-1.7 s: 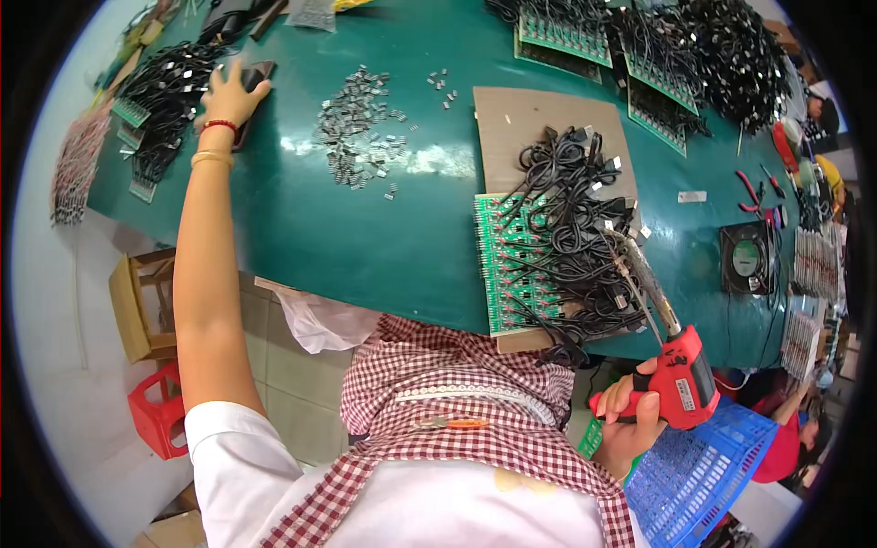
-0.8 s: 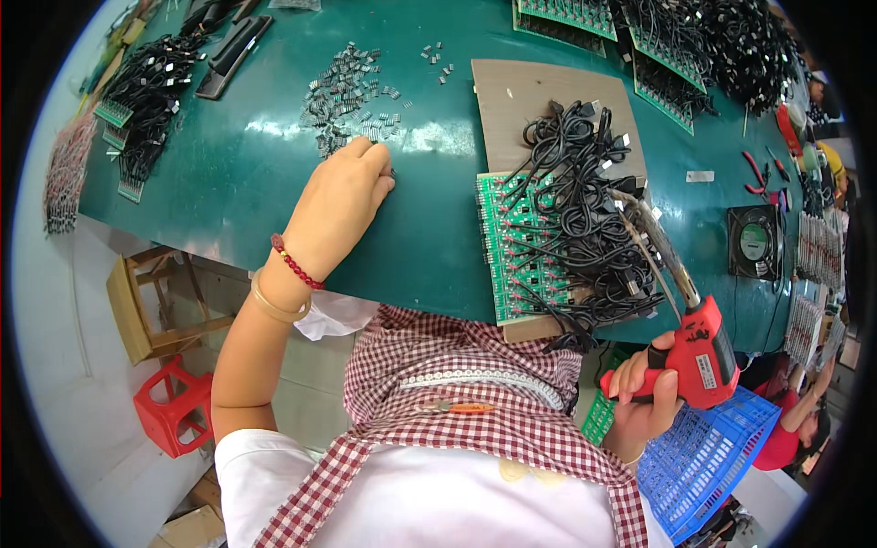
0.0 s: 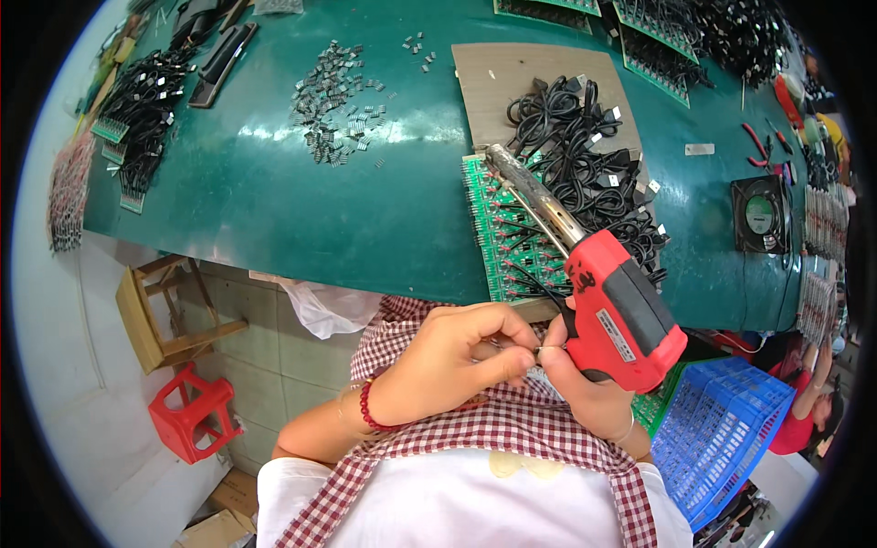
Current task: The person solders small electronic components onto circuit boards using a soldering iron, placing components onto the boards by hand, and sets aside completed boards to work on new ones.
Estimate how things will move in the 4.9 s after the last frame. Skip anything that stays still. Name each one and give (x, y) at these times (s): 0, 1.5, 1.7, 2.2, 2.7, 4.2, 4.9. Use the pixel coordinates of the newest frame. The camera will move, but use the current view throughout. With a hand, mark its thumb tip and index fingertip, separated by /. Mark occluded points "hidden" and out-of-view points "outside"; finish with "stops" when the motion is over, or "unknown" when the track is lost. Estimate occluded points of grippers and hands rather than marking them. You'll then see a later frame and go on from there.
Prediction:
red soldering gun: (610, 295) (620, 355) (617, 351) (627, 357) (620, 359) (631, 306) (647, 335)
small electronic component: (537, 352) (485, 255) (485, 255) (486, 254) (485, 256) hidden hidden
small electronic component: hidden hidden hidden hidden hidden (549, 356) (483, 287)
left hand: (532, 358)/(528, 350) (478, 258)/(467, 264) (479, 258)/(468, 264) (478, 257)/(470, 265) (477, 260)/(470, 267) (543, 358)/(540, 346) (476, 284)/(474, 290)
right hand: (541, 363)/(555, 311) (581, 391)/(579, 376) (580, 385)/(585, 366) (587, 392)/(586, 367) (585, 392)/(590, 363) (550, 370)/(577, 305) (591, 376)/(601, 330)

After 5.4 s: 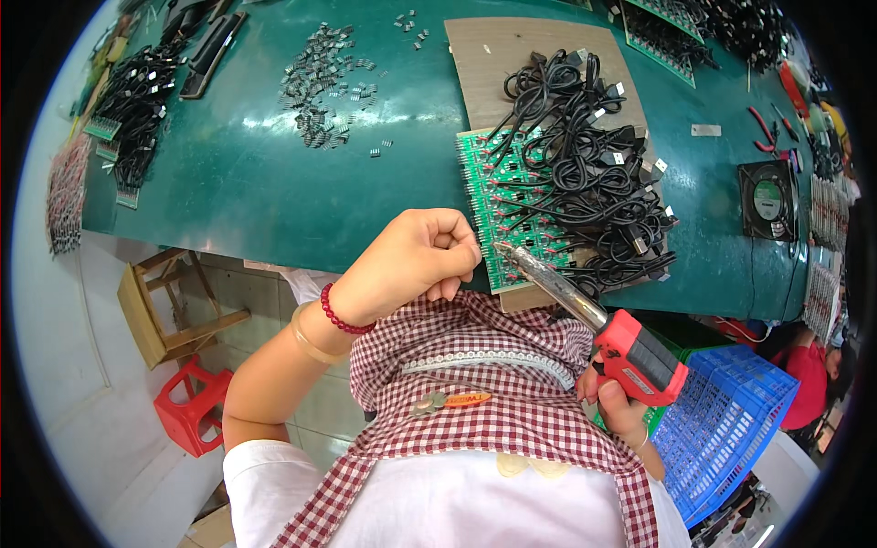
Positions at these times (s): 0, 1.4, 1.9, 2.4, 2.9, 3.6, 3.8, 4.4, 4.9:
red soldering gun: (630, 349) (634, 352) (665, 348) (628, 306) (611, 314) (632, 362) (629, 361) (632, 361) (628, 367)
small electronic component: hidden hidden hidden (547, 347) (538, 354) (487, 268) stops
left hand: (477, 250)/(470, 260) (477, 256)/(471, 262) (376, 147)/(364, 142) (537, 348)/(532, 343) (523, 354)/(526, 348) (479, 270)/(474, 276) stops
right hand: (599, 388)/(596, 353) (600, 393)/(598, 350) (634, 386)/(624, 339) (545, 365)/(569, 305) (549, 357)/(548, 343) (593, 396)/(592, 388) (588, 395)/(590, 391) (591, 394)/(594, 385) (580, 403)/(585, 391)

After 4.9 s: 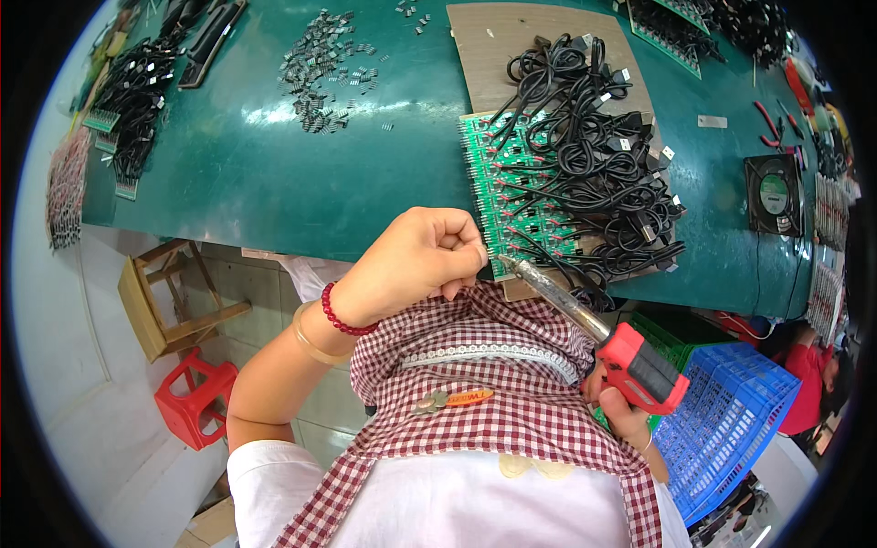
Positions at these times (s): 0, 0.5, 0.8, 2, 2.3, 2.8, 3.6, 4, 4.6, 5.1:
red soldering gun: (633, 360) (636, 358) (638, 360) (653, 303) (618, 305) (662, 348) (634, 360) (630, 366) (632, 367) (637, 368)
small electronic component: hidden hidden hidden (559, 339) (540, 346) (486, 274) stops
left hand: (485, 257)/(478, 265) (480, 259)/(476, 266) (388, 142)/(374, 138) (544, 340)/(550, 329) (519, 346)/(525, 335) (479, 271)/(475, 278) stops
right hand: (584, 397)/(589, 384) (592, 393)/(597, 381) (594, 393)/(597, 380) (559, 345)/(571, 339) (540, 354)/(549, 334) (617, 384)/(623, 334) (590, 394)/(594, 389) (590, 399)/(593, 390) (588, 401)/(592, 393) (594, 400)/(599, 389)

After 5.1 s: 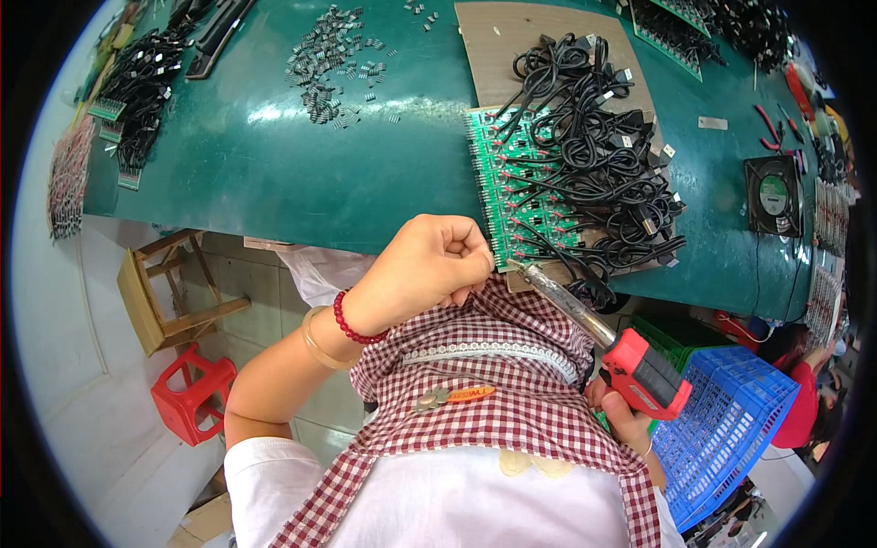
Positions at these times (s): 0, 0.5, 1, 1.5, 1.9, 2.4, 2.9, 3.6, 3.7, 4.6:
red soldering gun: (639, 366) (737, 278) (639, 48) (631, 58) (740, 130) (733, 161) (723, 159) (755, 221) (758, 219) (779, 240)
green circuit board with black USB cables: (517, 186) (518, 184) (531, 191) (527, 187) (520, 191) (566, 180) outside (115, 107) stops
left hand: (489, 260)/(482, 270) (474, 132)/(468, 131) (506, 137)/(516, 126) (504, 128)/(520, 119) (490, 129)/(477, 118) (570, 85)/(592, 110) unknown
right hand: (596, 398)/(600, 386) (720, 323)/(688, 272) (638, 69)/(598, 58) (631, 64)/(595, 59) (734, 149)/(708, 130) (732, 183)/(713, 161) (718, 178)/(701, 157) (747, 236)/(732, 210) (748, 235)/(732, 210) (762, 255)/(743, 225)

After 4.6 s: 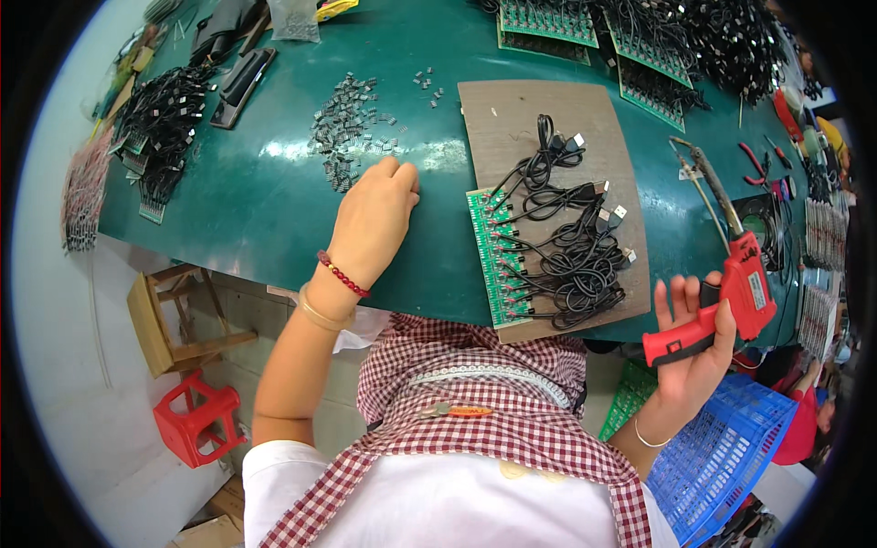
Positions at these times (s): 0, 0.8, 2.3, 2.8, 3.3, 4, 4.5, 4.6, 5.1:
red soldering gun: (745, 285) (610, 300) (617, 288) (616, 293) (619, 293) (621, 299) (634, 293) (641, 293) (665, 284)
small electronic component: hidden (541, 336) (474, 207) (474, 207) (473, 207) (473, 207) (473, 207) hidden hidden
left hand: (409, 195)/(405, 185) (532, 330)/(537, 321) (467, 209)/(466, 216) (468, 212)/(467, 216) (467, 213)/(466, 217) (467, 213)/(466, 217) (467, 214)/(463, 219) (438, 195)/(428, 185) (449, 200)/(452, 201)
right hand: (727, 301)/(712, 275) (549, 344)/(565, 301) (587, 326)/(591, 307) (589, 329)/(591, 321) (589, 332)/(593, 320) (589, 332)/(593, 318) (598, 331)/(601, 305) (605, 328)/(606, 304) (617, 325)/(623, 294)

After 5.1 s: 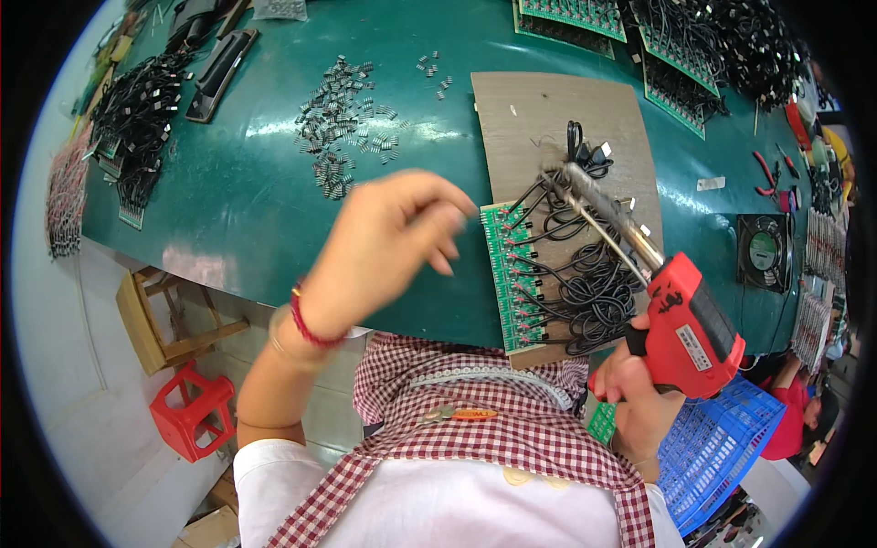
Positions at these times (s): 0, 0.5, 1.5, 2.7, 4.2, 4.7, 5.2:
red soldering gun: (682, 318) (647, 306) (628, 334) (626, 336) (614, 318) (637, 339) (623, 344)
small electronic component: (473, 212) (567, 353) (483, 233) (484, 233) hidden hidden hidden
small electronic component: hidden hidden hidden hidden (546, 362) (483, 249) (486, 245)
left hand: (456, 215)/(459, 215) (561, 346)/(563, 339) (478, 235)/(472, 245) (476, 238)/(472, 245) (530, 361)/(531, 362) (479, 248)/(474, 255) (481, 245)/(475, 254)
right hand: (632, 358)/(637, 320) (570, 368)/(598, 304) (593, 371)/(600, 337) (588, 373)/(586, 373) (558, 363)/(560, 348) (601, 378)/(604, 339) (588, 377)/(591, 362)

